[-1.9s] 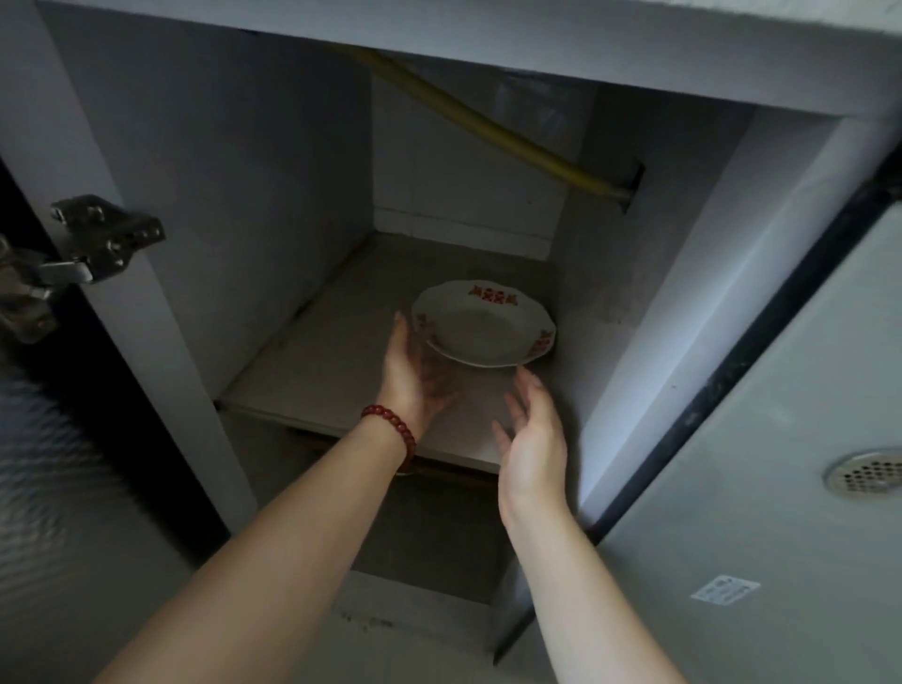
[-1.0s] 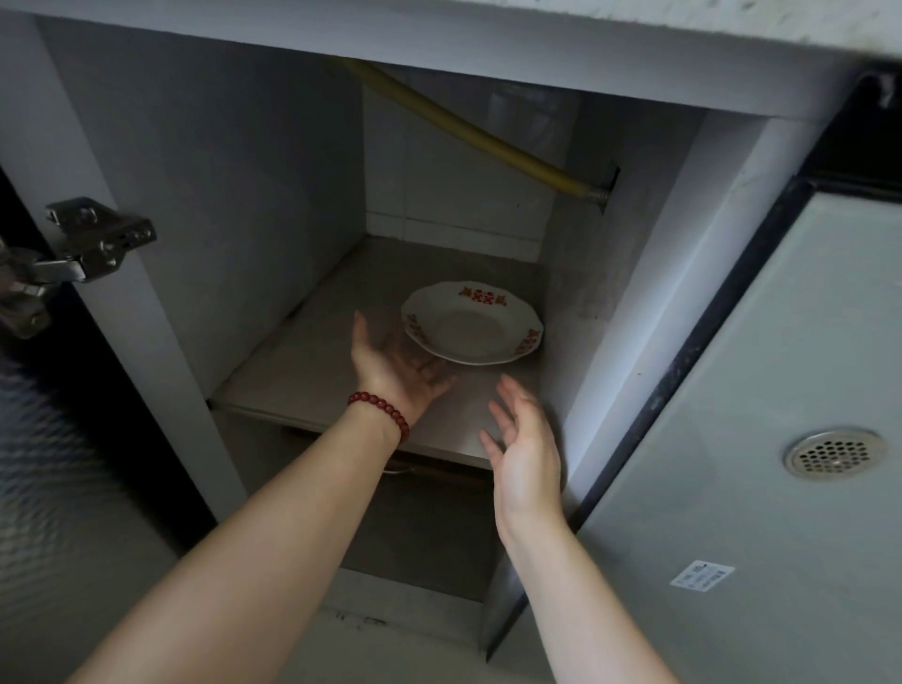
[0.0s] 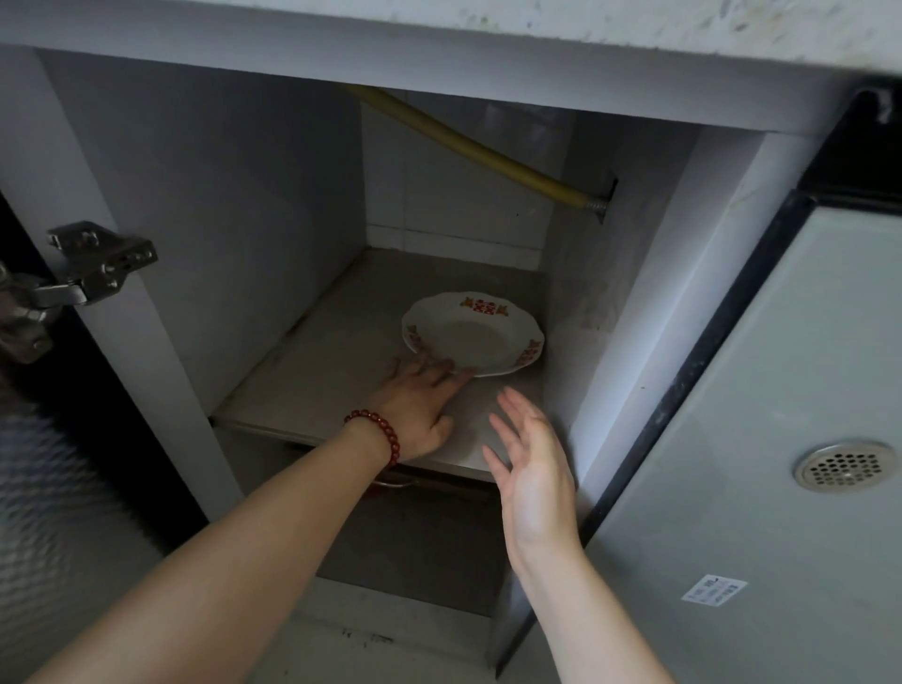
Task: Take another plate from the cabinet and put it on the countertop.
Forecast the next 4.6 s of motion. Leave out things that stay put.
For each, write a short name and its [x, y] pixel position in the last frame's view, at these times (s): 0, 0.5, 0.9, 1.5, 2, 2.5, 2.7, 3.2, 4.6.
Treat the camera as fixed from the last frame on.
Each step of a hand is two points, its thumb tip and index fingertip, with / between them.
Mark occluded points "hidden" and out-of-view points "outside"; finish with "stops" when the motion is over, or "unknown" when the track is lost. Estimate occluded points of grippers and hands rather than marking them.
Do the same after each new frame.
white plate with red and orange pattern: [472, 334] [463, 344] [446, 362] [436, 370] [391, 398] [399, 393] [398, 394] [396, 403] [155, 321]
left hand: [448, 415]/[467, 361] [442, 429]/[462, 373] [407, 452]/[432, 391] [409, 459]/[435, 384] [352, 476]/[373, 399] [315, 335]/[327, 338] [299, 323]/[321, 339] [281, 322]/[311, 351] outside
right hand: [524, 412]/[503, 382] [512, 413]/[489, 386] [492, 407]/[470, 382] [495, 404]/[474, 379] [477, 403]/[461, 380] [482, 390]/[482, 370] [481, 390]/[486, 370] [486, 395]/[482, 382] [507, 301]/[469, 358]

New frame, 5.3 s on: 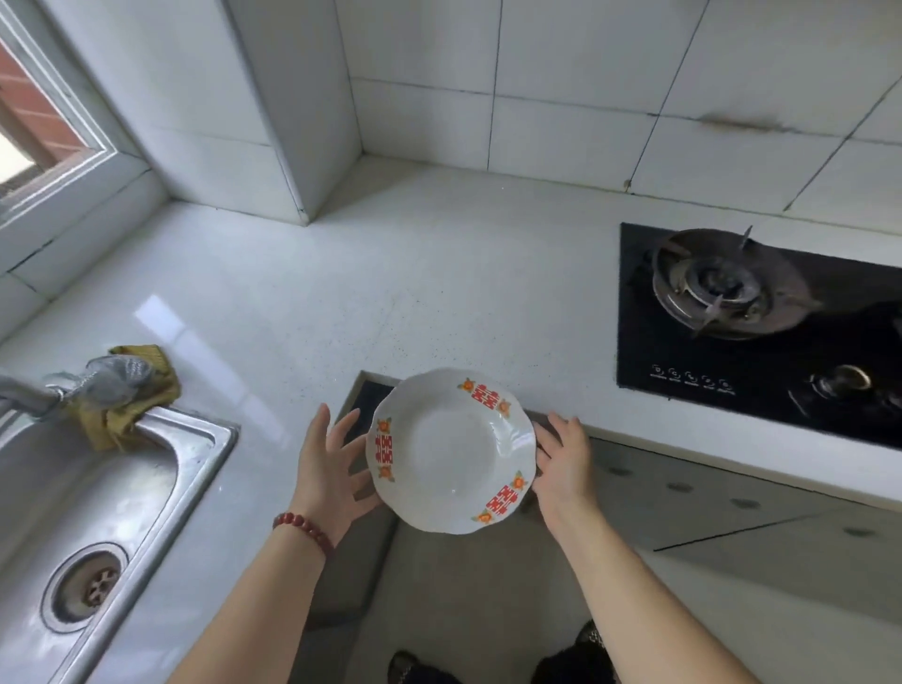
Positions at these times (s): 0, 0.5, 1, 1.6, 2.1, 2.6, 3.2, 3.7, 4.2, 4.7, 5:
white plate with red and orange pattern: [451, 451] [706, 437] outside outside outside hidden outside outside outside outside outside
left hand: [328, 403]/[359, 408] [590, 334]/[608, 349] outside outside outside outside outside outside outside outside outside
right hand: [564, 415]/[543, 408] outside/[836, 427] outside unknown

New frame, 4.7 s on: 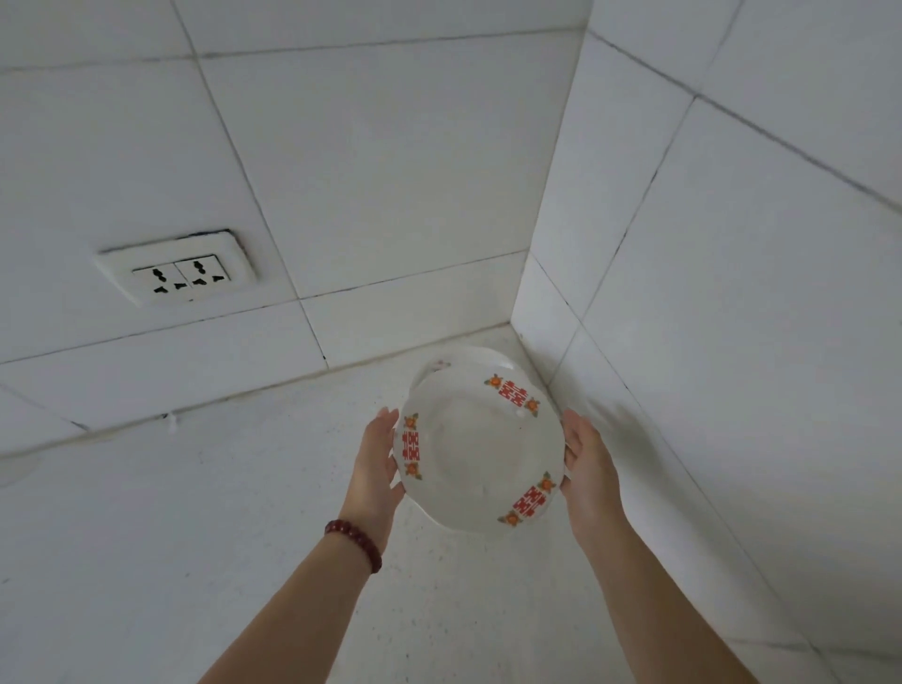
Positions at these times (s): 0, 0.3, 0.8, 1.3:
white plate with red and orange pattern: [479, 446] [476, 432] [478, 418] [478, 415]
left hand: [385, 411]/[403, 408] [391, 403]/[402, 403] [399, 387]/[411, 387] [397, 383]/[408, 385]
right hand: [573, 416]/[546, 418] [558, 403]/[531, 402] [560, 395]/[531, 399] [560, 395]/[531, 395]

